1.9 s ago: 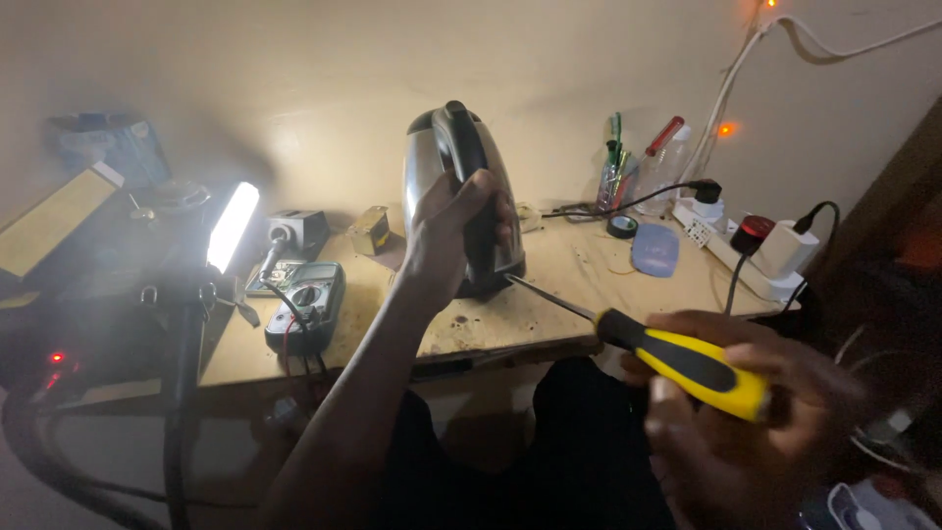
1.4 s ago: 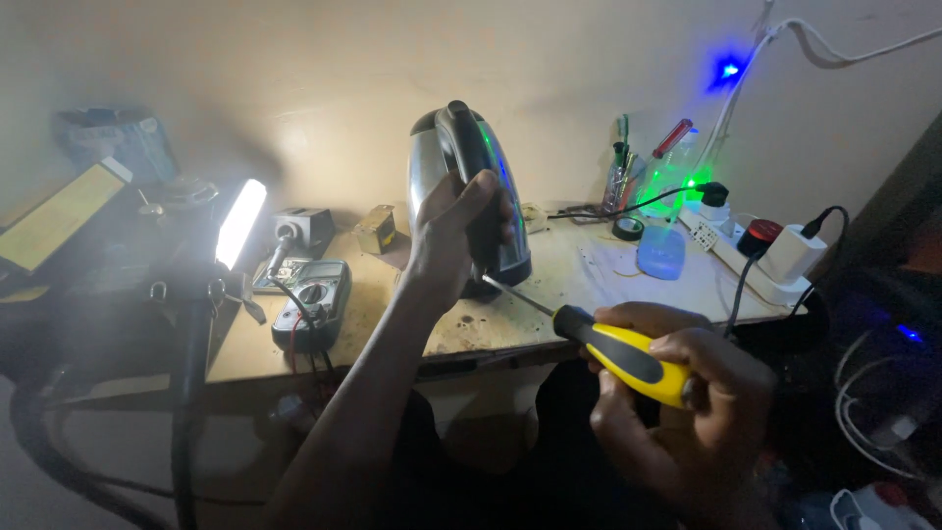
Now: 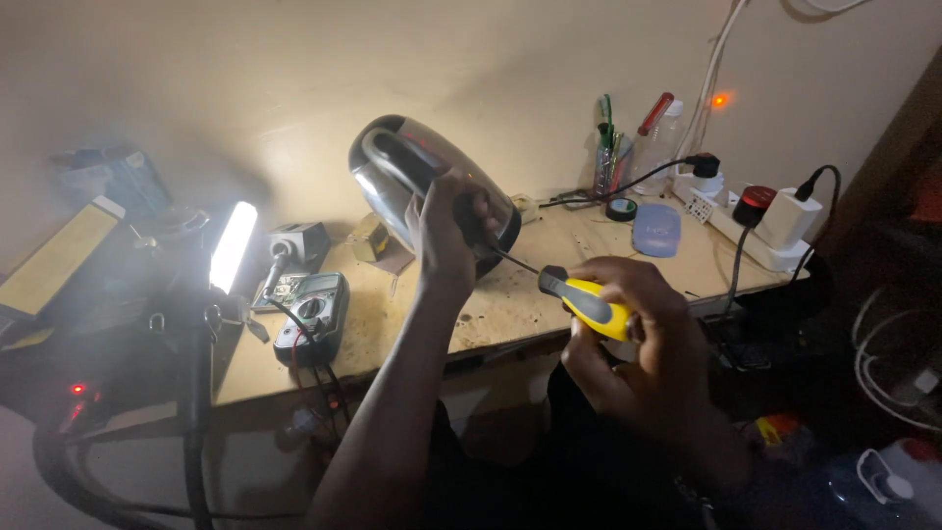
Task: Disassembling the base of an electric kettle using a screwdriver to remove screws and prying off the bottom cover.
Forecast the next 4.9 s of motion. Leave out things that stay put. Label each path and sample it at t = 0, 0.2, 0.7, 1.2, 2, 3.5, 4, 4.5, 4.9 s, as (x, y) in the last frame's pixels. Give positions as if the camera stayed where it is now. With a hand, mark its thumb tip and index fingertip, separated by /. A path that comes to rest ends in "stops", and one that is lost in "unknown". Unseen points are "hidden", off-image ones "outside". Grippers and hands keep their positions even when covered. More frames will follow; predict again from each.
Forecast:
stainless steel electric kettle: (433, 194) (438, 183) (451, 181) (441, 173) (426, 177) (427, 168) stops
yellow and black screwdriver: (567, 290) (557, 279) (532, 310) (547, 241) (509, 145) (568, 157) stops
black kettle lid with curved handle cover: (409, 162) (423, 154) (469, 147) (446, 111) (400, 93) (429, 94) stops
left hand: (464, 176)/(469, 199) (472, 164)/(475, 189) (510, 192)/(506, 211) (490, 114)/(495, 156) (431, 61)/(452, 108) (468, 73)/(481, 111) (469, 73)/(478, 112) (469, 75)/(482, 102) (466, 74)/(481, 100)
right hand: (573, 320)/(602, 284) (567, 313)/(570, 276) (530, 339)/(533, 328) (556, 265)/(574, 237) (522, 171)/(489, 95) (593, 150)/(581, 146) (602, 152)/(592, 131) (605, 148)/(598, 130) (610, 125)/(595, 121)

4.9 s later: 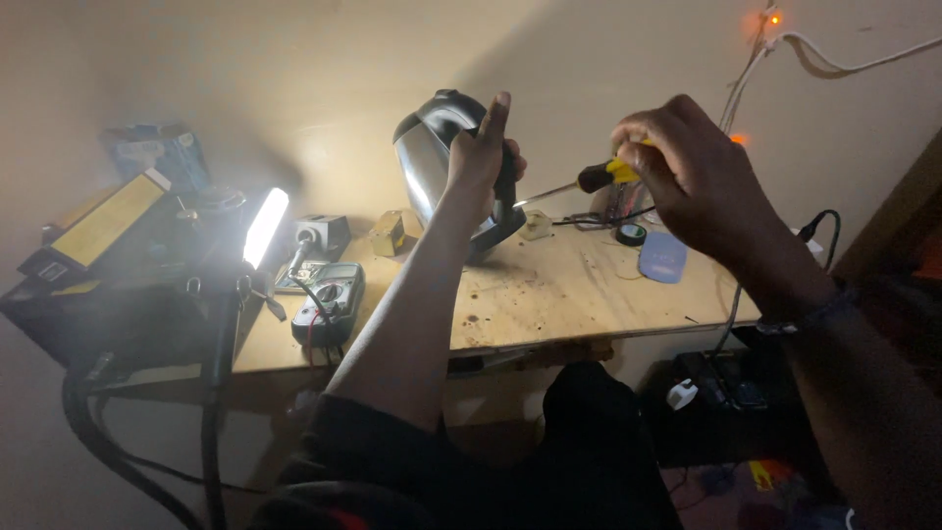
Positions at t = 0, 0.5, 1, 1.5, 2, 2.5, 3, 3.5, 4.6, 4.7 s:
stainless steel electric kettle: (455, 174) (457, 174) (459, 175) (460, 172) (461, 172) (462, 174) (462, 174) (459, 179) (482, 206) (483, 204)
yellow and black screwdriver: (598, 177) (597, 168) (597, 170) (601, 174) (600, 176) (599, 179) (625, 174) (595, 239) (588, 258) (588, 258)
black kettle lid with curved handle cover: (465, 109) (467, 108) (471, 108) (473, 108) (474, 109) (475, 110) (474, 111) (463, 118) (527, 169) (528, 168)
left hand: (505, 94)/(515, 118) (506, 95)/(518, 121) (513, 96)/(516, 140) (514, 96)/(520, 141) (514, 98)/(520, 132) (516, 100)/(524, 123) (518, 101)/(517, 149) (502, 108)/(503, 135) (565, 203)/(557, 216) (542, 184)/(562, 216)
right hand: (633, 151)/(620, 147) (635, 168)/(620, 150) (633, 181)/(623, 135) (609, 163)/(631, 120) (617, 144)/(627, 124) (620, 176)/(622, 160) (658, 165)/(664, 158) (618, 247)/(629, 228) (507, 270)/(525, 271) (508, 274)/(522, 271)

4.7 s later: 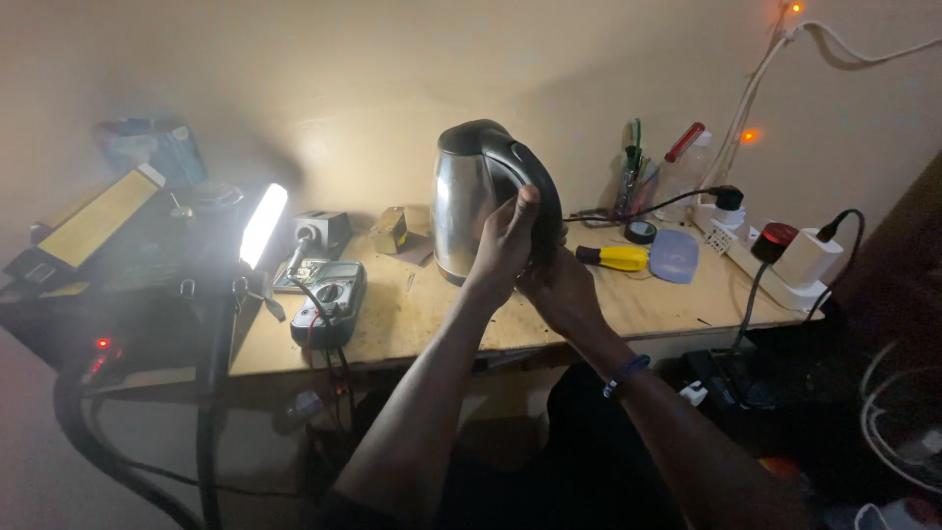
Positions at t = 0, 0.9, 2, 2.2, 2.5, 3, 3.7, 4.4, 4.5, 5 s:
stainless steel electric kettle: (483, 203) (480, 218) stops
black kettle lid with curved handle cover: (530, 165) (554, 180) (540, 176) (540, 175) (538, 174) (534, 176) (540, 167) stops
left hand: (545, 183)/(566, 215) (568, 209)/(572, 217) (552, 189)/(563, 196) (549, 187)/(561, 192) (542, 194)/(559, 198) (551, 197)/(555, 199) (475, 151)/(477, 137) (504, 127)/(484, 146) (505, 127)/(483, 152) (499, 123)/(482, 157)
right hand: (509, 275)/(524, 271) (487, 196)/(471, 122) (476, 139)/(512, 80) (474, 135)/(514, 77) (477, 149)/(497, 80) (473, 136)/(521, 87) (491, 154)/(526, 91) (500, 164)/(531, 81) (516, 178)/(555, 99) (535, 232)/(559, 207)

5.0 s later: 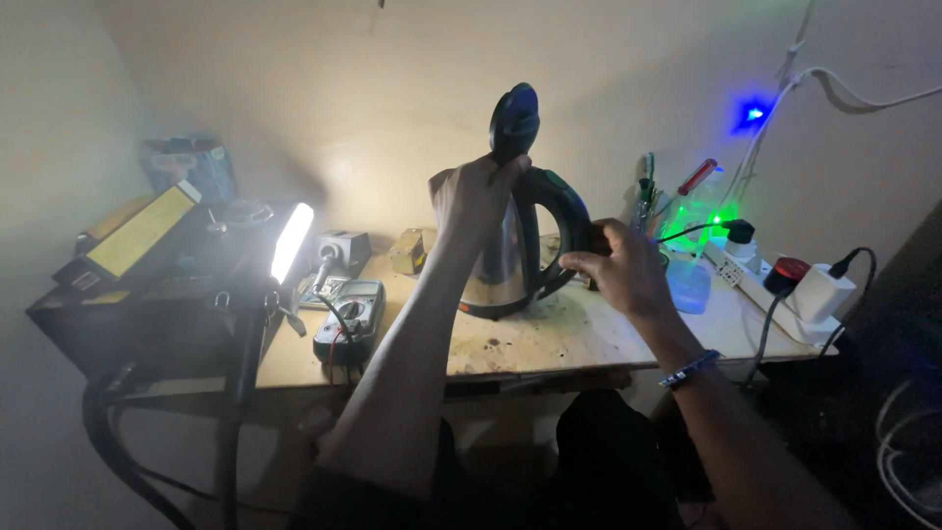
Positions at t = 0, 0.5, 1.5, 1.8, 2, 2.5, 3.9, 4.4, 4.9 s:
black kettle lid with curved handle cover: (568, 196) (577, 188) (586, 144) (599, 133) (620, 125) (685, 131) (683, 222) (678, 221) (672, 221)
left hand: (526, 155)/(507, 186) (526, 154)/(503, 184) (516, 141)/(511, 161) (517, 145)/(505, 176) (514, 148)/(505, 168) (578, 241)/(580, 235) (592, 307)/(598, 297) (588, 305)/(588, 285) (588, 299)/(588, 288)
right hand: (556, 258)/(578, 235) (573, 243)/(583, 215) (585, 211)/(592, 182) (595, 201)/(604, 175) (617, 191)/(626, 170) (665, 200)/(670, 187) (653, 280)/(651, 274) (649, 265)/(649, 268) (643, 261)/(646, 266)

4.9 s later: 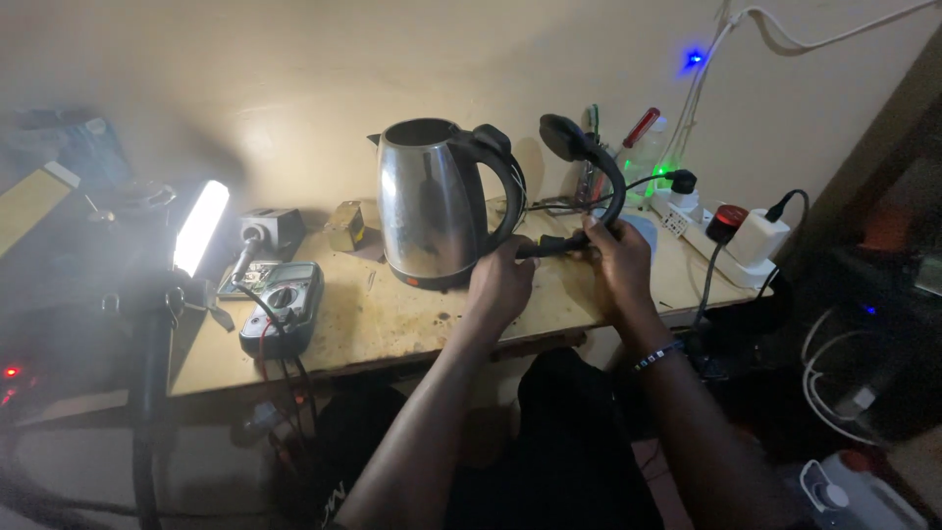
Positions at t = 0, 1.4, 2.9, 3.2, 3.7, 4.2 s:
stainless steel electric kettle: (433, 203) (433, 203) (433, 203) (433, 203) (433, 210) (434, 223)
black kettle lid with curved handle cover: (612, 171) (699, 240) (681, 279) (691, 257) stops
left hand: (536, 260)/(536, 248) (598, 294)/(597, 285) (572, 259)/(578, 256) (487, 264)/(494, 274) (383, 219)/(372, 219) (345, 222)/(363, 218)
right hand: (588, 216)/(592, 221) (659, 252)/(681, 257) (639, 227)/(642, 228) (579, 212)/(571, 198) (491, 264)/(493, 233) (459, 321)/(458, 282)

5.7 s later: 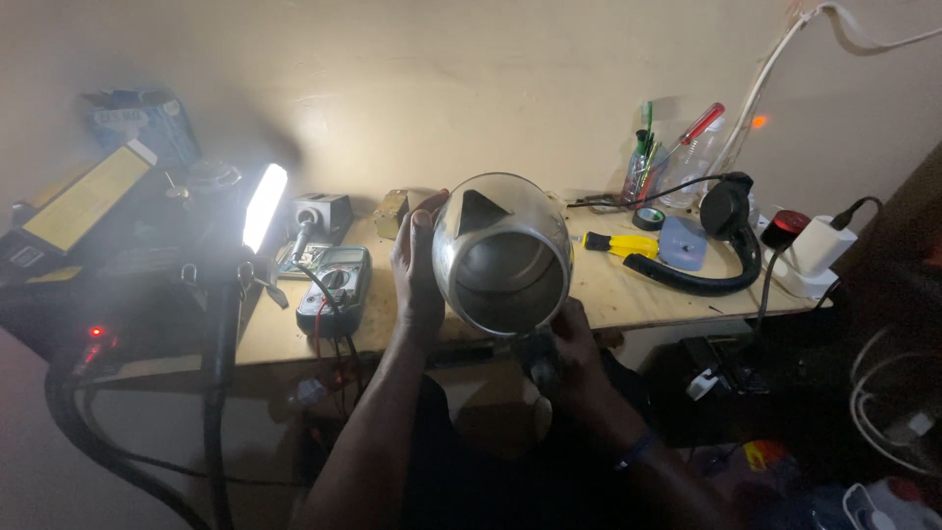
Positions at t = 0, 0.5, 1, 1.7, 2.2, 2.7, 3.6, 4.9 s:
stainless steel electric kettle: (502, 256) (515, 224) (508, 210) (502, 202) (553, 151) (522, 177) (482, 187) (520, 168)
yellow and black screwdriver: (602, 241) (602, 241) (602, 241) (602, 241) (602, 241) (602, 241) (602, 241) (669, 183)
left hand: (416, 211)/(443, 194) (428, 194)/(457, 180) (438, 199)/(463, 194) (436, 192)/(460, 192) (401, 205)/(418, 217) (473, 226)/(471, 213) (464, 257)/(475, 222) (480, 208)/(468, 186)
right hand: (549, 326)/(554, 300) (576, 268)/(574, 256) (571, 247)/(567, 221) (573, 197)/(571, 191) (596, 164)/(625, 153) (504, 197)/(556, 163) (562, 227)/(547, 206) (654, 218)/(658, 202)

